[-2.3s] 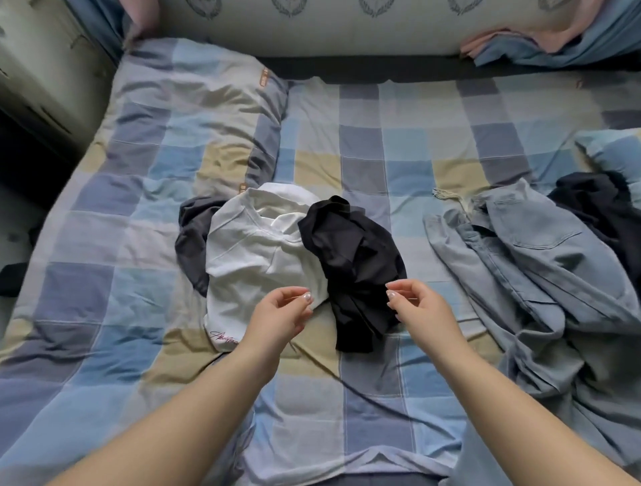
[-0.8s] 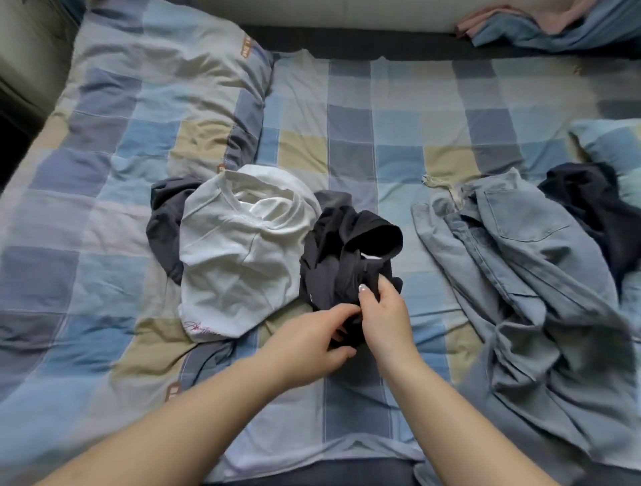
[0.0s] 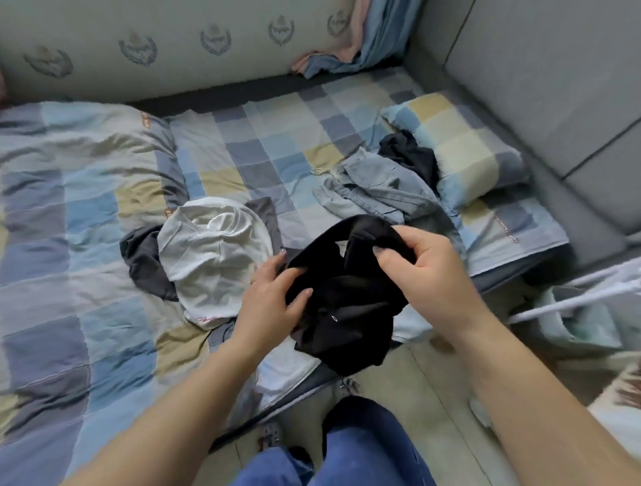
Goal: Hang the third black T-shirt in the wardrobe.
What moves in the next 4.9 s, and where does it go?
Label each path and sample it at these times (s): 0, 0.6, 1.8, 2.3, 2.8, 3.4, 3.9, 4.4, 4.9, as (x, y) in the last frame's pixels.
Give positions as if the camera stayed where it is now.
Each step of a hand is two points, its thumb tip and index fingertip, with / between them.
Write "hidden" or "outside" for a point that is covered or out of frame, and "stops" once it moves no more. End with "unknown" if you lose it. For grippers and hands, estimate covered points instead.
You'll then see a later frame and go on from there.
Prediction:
black T-shirt with white lettering: (346, 296) outside hidden hidden hidden hidden hidden hidden hidden
left hand: (311, 287)/(303, 268) (414, 371)/(437, 371) unknown
right hand: (376, 248)/(366, 258) outside unknown

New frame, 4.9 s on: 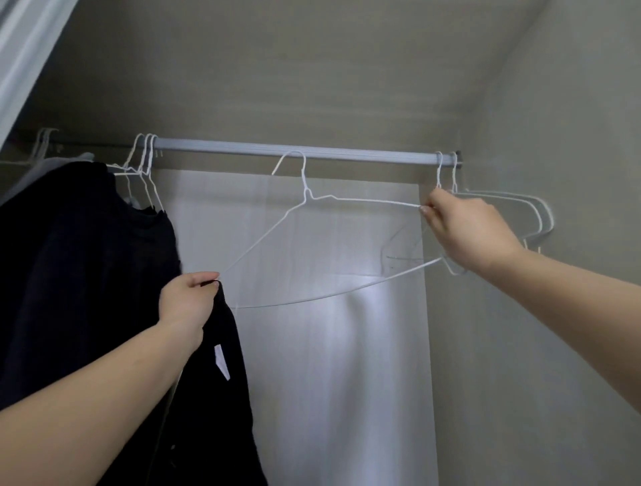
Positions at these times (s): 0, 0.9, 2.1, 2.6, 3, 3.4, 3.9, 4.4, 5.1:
black T-shirt with white lettering: (210, 411) (186, 474) outside outside outside outside outside outside outside
white wire hanger: (320, 246) (280, 311) (256, 338) (220, 365) (210, 385) (200, 396) (250, 412) (269, 387) (293, 379)
left hand: (216, 284)/(220, 273) (218, 300)/(231, 287) (233, 269)/(223, 288) (193, 301)/(195, 309) (184, 328)/(180, 336) (180, 339)/(180, 345) (257, 329)/(248, 337) (217, 380)/(206, 389) (251, 340)/(230, 356)
right hand: (423, 202)/(433, 209) (378, 253)/(384, 255) outside (333, 468)/(355, 445) (343, 425)/(376, 404) (356, 414)/(385, 391) (338, 386)/(320, 368) (367, 368)/(350, 363) (351, 375)/(343, 392)

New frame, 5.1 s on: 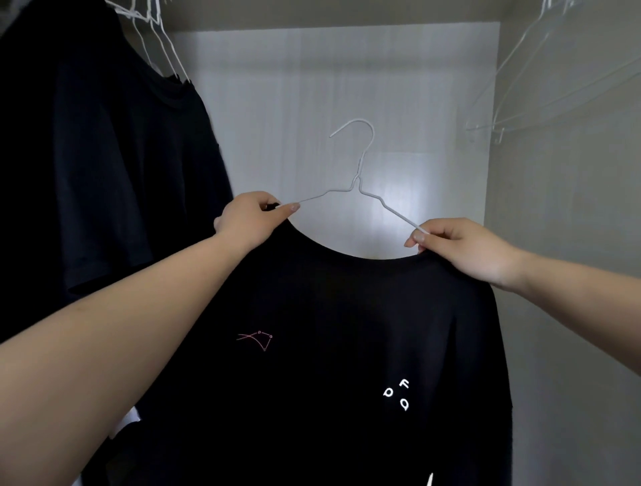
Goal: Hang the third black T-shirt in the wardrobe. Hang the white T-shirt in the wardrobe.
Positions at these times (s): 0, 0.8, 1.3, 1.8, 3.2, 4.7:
black T-shirt with white lettering: (335, 371) (278, 282) (209, 187) (188, 157) (184, 268) hidden
white wire hanger: (351, 235) (277, 157) (210, 58) (156, 23) outside hidden
left hand: (304, 199)/(284, 218) (289, 123)/(278, 135) (208, 7)/(223, 42) outside/(159, 5) (42, 76)/(39, 43) unknown
right hand: (412, 233)/(403, 248) (287, 142)/(279, 153) (196, 35)/(186, 47) (144, 5)/(142, 8) (174, 90)/(157, 65) unknown

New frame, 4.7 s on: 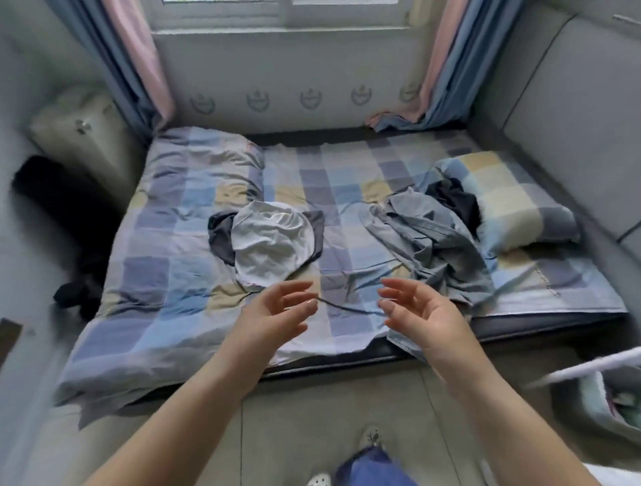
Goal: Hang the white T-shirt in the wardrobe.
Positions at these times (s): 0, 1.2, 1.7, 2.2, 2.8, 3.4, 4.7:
white T-shirt with red embroidery: (270, 240) (270, 240) (264, 248) (264, 242) (271, 222) (257, 240) (305, 217)
left hand: (323, 299)/(316, 283) (265, 231)/(262, 227) (267, 249)/(261, 245) (269, 238)/(265, 248) (270, 231)/(268, 237) (246, 208)/(238, 215) (282, 103)/(284, 92)
right hand: (380, 302)/(380, 282) (278, 226)/(278, 225) (270, 238)/(268, 227) (270, 245)/(270, 244) (280, 248)/(272, 247) (303, 228)/(297, 230) (461, 136)/(455, 140)

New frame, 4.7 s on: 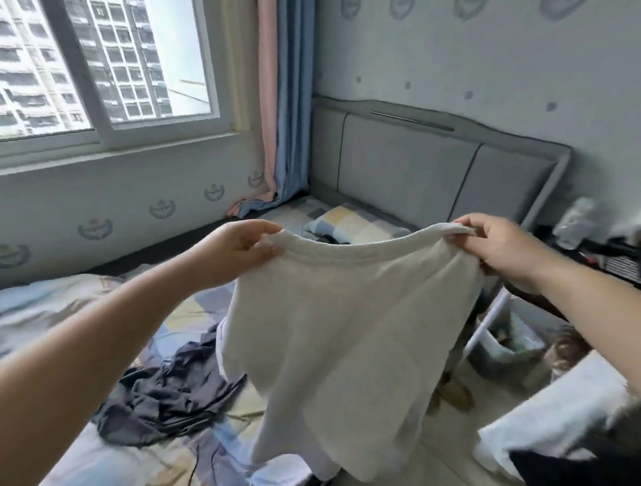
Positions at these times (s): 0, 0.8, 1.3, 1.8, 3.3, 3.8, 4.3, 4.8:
white T-shirt with red embroidery: (351, 346) outside outside hidden hidden hidden hidden hidden
left hand: (283, 246)/(295, 240) outside outside unknown

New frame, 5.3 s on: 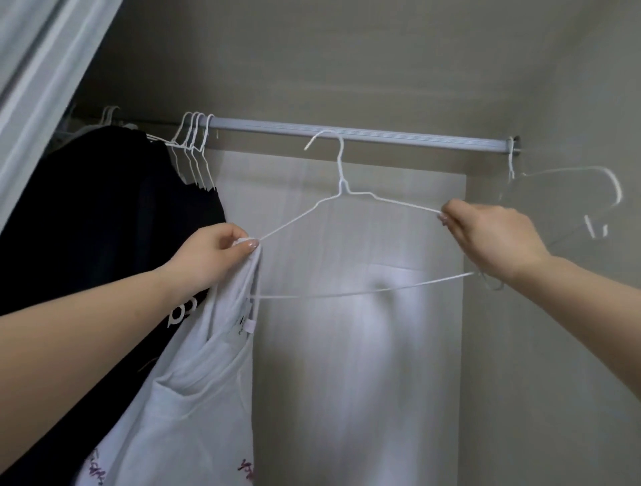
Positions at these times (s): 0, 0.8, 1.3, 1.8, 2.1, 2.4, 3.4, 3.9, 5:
white T-shirt with red embroidery: (190, 396) (233, 416) (201, 465) outside outside outside (272, 478) (267, 479) (163, 279)
white wire hanger: (346, 246) (312, 305) (272, 304) (229, 342) (269, 350) (285, 353) (306, 326) (264, 332) (206, 175)
left hand: (255, 240)/(253, 249) (303, 239)/(291, 241) (267, 227)/(254, 248) (240, 270)/(201, 289) (293, 280)/(253, 298) (316, 282)/(278, 295) (236, 270)/(211, 283) (252, 285)/(240, 288) (189, 167)/(201, 170)
right hand: (441, 211)/(454, 216) (339, 312)/(330, 294) (288, 484)/outside (380, 386)/(408, 386) (367, 353)/(407, 354) (366, 348)/(400, 347) (378, 359)/(369, 344) (313, 336)/(311, 337) (182, 143)/(188, 153)

